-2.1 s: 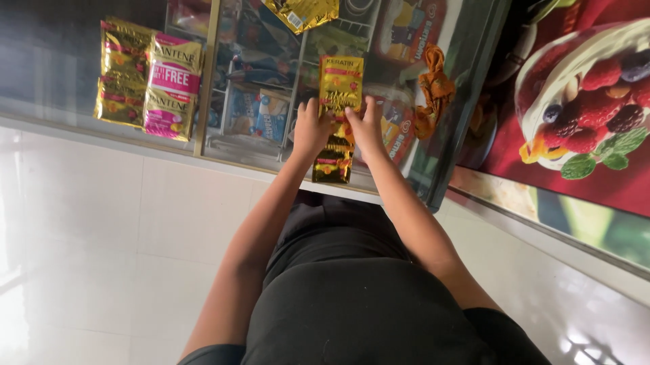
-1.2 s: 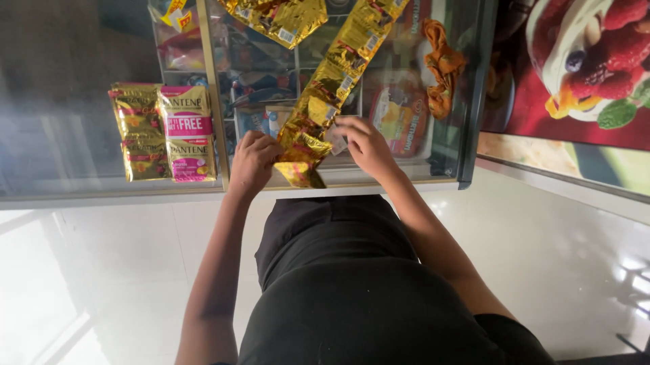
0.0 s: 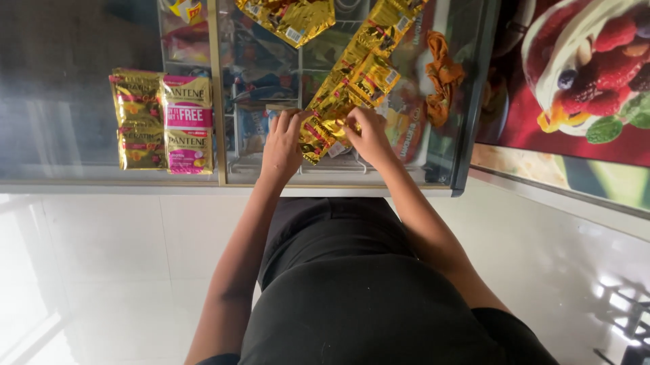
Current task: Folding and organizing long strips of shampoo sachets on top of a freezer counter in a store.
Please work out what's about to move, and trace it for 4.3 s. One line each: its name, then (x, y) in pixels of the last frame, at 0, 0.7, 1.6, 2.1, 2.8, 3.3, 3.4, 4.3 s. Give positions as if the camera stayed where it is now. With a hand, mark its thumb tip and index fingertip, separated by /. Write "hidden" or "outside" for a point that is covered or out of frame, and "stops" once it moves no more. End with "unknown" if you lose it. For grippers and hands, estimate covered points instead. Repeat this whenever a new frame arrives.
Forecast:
gold shampoo sachet strip: (355, 76) (314, 168) (309, 286) (301, 280) (276, 243) (270, 226) (267, 227) (280, 206)
left hand: (297, 140)/(309, 113) (311, 247)/(307, 231) (299, 344)/(289, 338) (283, 346)/(275, 337) (248, 306)/(238, 295) (237, 289)/(233, 277) (239, 278)/(235, 263) (265, 255)/(259, 256)
right hand: (343, 129)/(350, 122) (375, 275)/(381, 268) (339, 344)/(344, 335) (320, 299)/(323, 292) (284, 256)/(290, 260) (267, 261)/(271, 256) (263, 265)/(268, 257) (281, 273)/(303, 265)

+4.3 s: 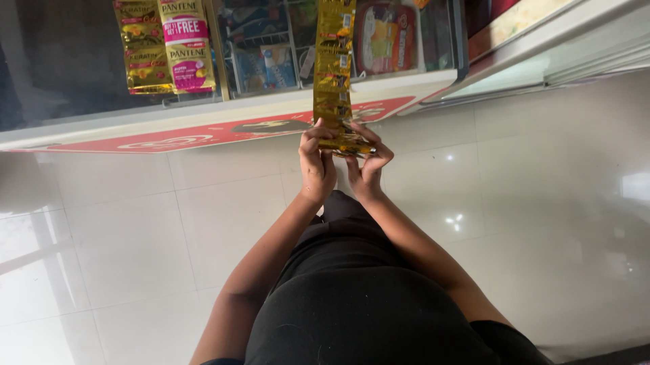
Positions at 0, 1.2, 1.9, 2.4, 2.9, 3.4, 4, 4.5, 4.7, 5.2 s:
gold shampoo sachet strip: (334, 81) outside outside outside outside outside outside (251, 62) (169, 86) outside
left hand: (328, 143)/(325, 137) (351, 71)/(331, 64) (346, 37)/(341, 12) (351, 53)/(338, 31) (357, 39)/(342, 14) (359, 41)/(337, 5) (341, 35)/(328, 29) (245, 88)/(221, 80) (211, 85)/(182, 72) (152, 92)/(92, 56)
right hand: (348, 156)/(369, 140) (361, 68)/(381, 55) (366, 47)/(383, 25) (368, 61)/(381, 46) (374, 1)/outside (374, 43)/(388, 17) (362, 36)/(361, 31) (271, 82)/(270, 72) (247, 83)/(242, 63) (178, 87)/(180, 35)

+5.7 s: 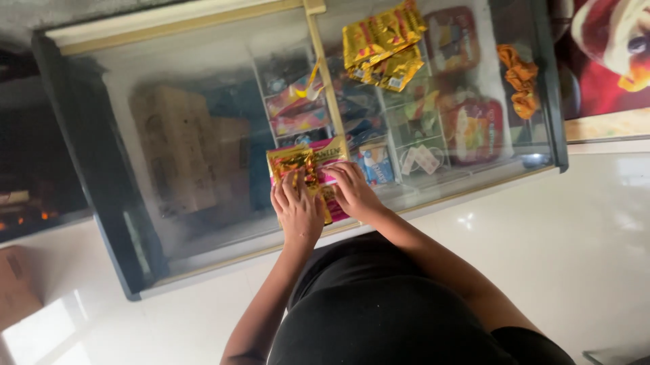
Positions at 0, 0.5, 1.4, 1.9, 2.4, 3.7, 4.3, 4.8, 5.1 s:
gold shampoo sachet strip: (297, 174) (273, 180) stops
gold shampoo sachet strip: (384, 47) (384, 47) (353, 138) (381, 123) (400, 73) (435, 78) (432, 105) (427, 114) (425, 124)
orange cloth: (519, 80) (519, 80) (519, 80) (519, 80) (519, 80) (457, 40) (425, 99) (392, 128) (377, 143)
left hand: (318, 196)/(300, 170) (326, 157)/(317, 136) (344, 161)/(330, 145) (366, 83)/(348, 83) (389, 141)/(385, 141) (401, 175)/(402, 167) (392, 194)/(389, 185) (385, 206)/(382, 194) (380, 211)/(377, 198)
right hand: (337, 189)/(323, 168) (331, 139)/(328, 113) (376, 159)/(370, 159) (395, 126)/(394, 107) (412, 96)/(407, 84) (400, 162)/(390, 148) (398, 160)/(387, 155) (394, 172)/(389, 165) (410, 168)/(399, 157)

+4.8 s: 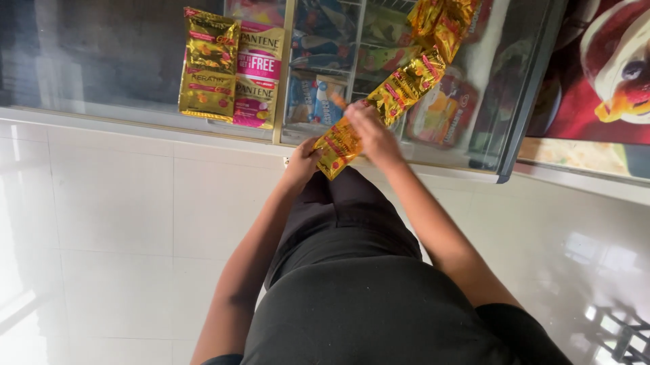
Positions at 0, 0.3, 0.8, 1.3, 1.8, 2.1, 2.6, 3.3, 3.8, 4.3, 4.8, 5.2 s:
gold shampoo sachet strip: (411, 79) (405, 90) (398, 77) (415, 57) (422, 59) (419, 66) (434, 60) (432, 59) (435, 60) (437, 63) (428, 71) (422, 87)
orange cloth: (362, 109) (351, 106) (380, 76) (411, 52) (433, 60) (448, 81) (402, 66) (424, 57) (426, 80) (518, 88) (433, 58) (402, 94)
left hand: (322, 150)/(325, 137) (315, 153)/(318, 139) (300, 146)/(294, 118) (360, 132)/(346, 99) (366, 129)/(355, 100) (386, 124)/(380, 91) (382, 144)/(375, 128) (380, 144)/(372, 130) (384, 141)/(377, 121) (408, 98)/(394, 88) (375, 135)/(362, 131) (367, 139)/(360, 125)
right hand: (347, 123)/(345, 113) (365, 125)/(361, 109) (380, 99)/(390, 85) (396, 87)/(392, 65) (416, 89)/(402, 70) (436, 110)/(419, 94) (399, 93)/(397, 79) (423, 95)/(415, 72) (415, 112)/(400, 96) (509, 93)/(529, 83) (394, 109)/(398, 98) (392, 126)/(379, 119)

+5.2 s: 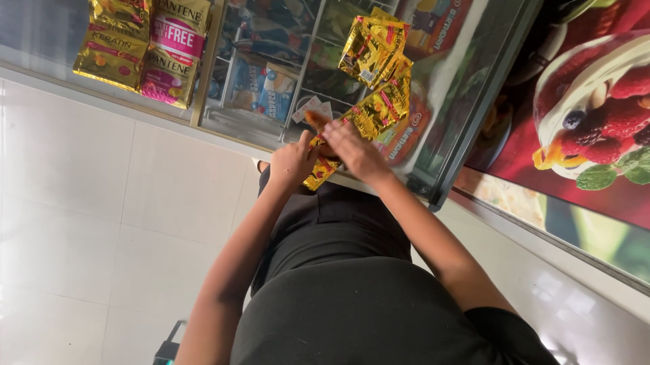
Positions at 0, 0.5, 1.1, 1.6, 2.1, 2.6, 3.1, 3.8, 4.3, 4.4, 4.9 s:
gold shampoo sachet strip: (374, 106) (373, 106) (366, 111) (387, 95) (378, 108) (323, 89) (340, 76) (326, 87) (319, 88) (317, 92) (331, 73)
orange cloth: (323, 132) (335, 114) (382, 86) (391, 137) (426, 127) (362, 110) (286, 108) (323, 64) (315, 66) (337, 46) (263, 127)
left hand: (314, 150)/(308, 134) (317, 146)/(308, 139) (321, 146)/(313, 138) (376, 127)/(369, 98) (385, 118)/(372, 104) (286, 127)/(279, 121) (284, 132)/(274, 131) (280, 139)/(272, 139) (277, 141)/(268, 138) stops
right hand: (340, 141)/(326, 133) (345, 137)/(338, 129) (390, 105)/(379, 93) (396, 136)/(393, 132) (462, 110)/(445, 111) (360, 82)/(361, 65) (297, 116)/(290, 102) (330, 91)/(326, 68) (322, 95)/(318, 72) (338, 79)/(338, 51) (245, 134)/(248, 77)

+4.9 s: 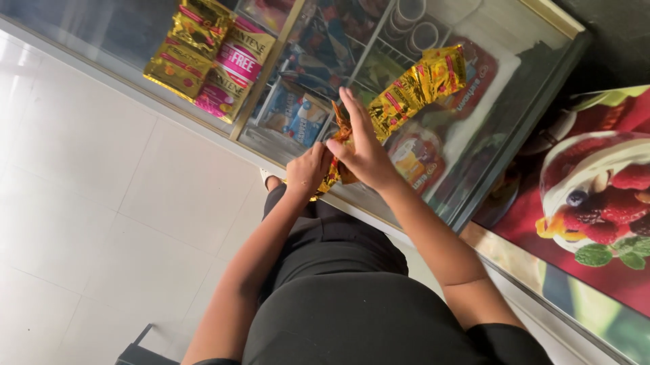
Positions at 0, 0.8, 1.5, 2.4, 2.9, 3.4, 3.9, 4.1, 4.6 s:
gold shampoo sachet strip: (394, 106) (385, 108) (386, 109) (378, 121) (379, 121) (369, 130) (384, 128) (378, 133) (392, 125)
orange cloth: (343, 137) (338, 141) (338, 141) (404, 70) (401, 77) (383, 96) (347, 138) (361, 127) (336, 136)
left hand: (331, 152)/(320, 154) (329, 149)/(319, 150) (329, 155)/(319, 154) (331, 155)/(321, 156) (333, 153)/(322, 153) (319, 166)/(310, 166) (351, 154)/(342, 141) (345, 159)/(338, 146) (344, 167)/(340, 146)
right hand: (332, 139)/(346, 92) (461, 245)/(340, 178) unknown

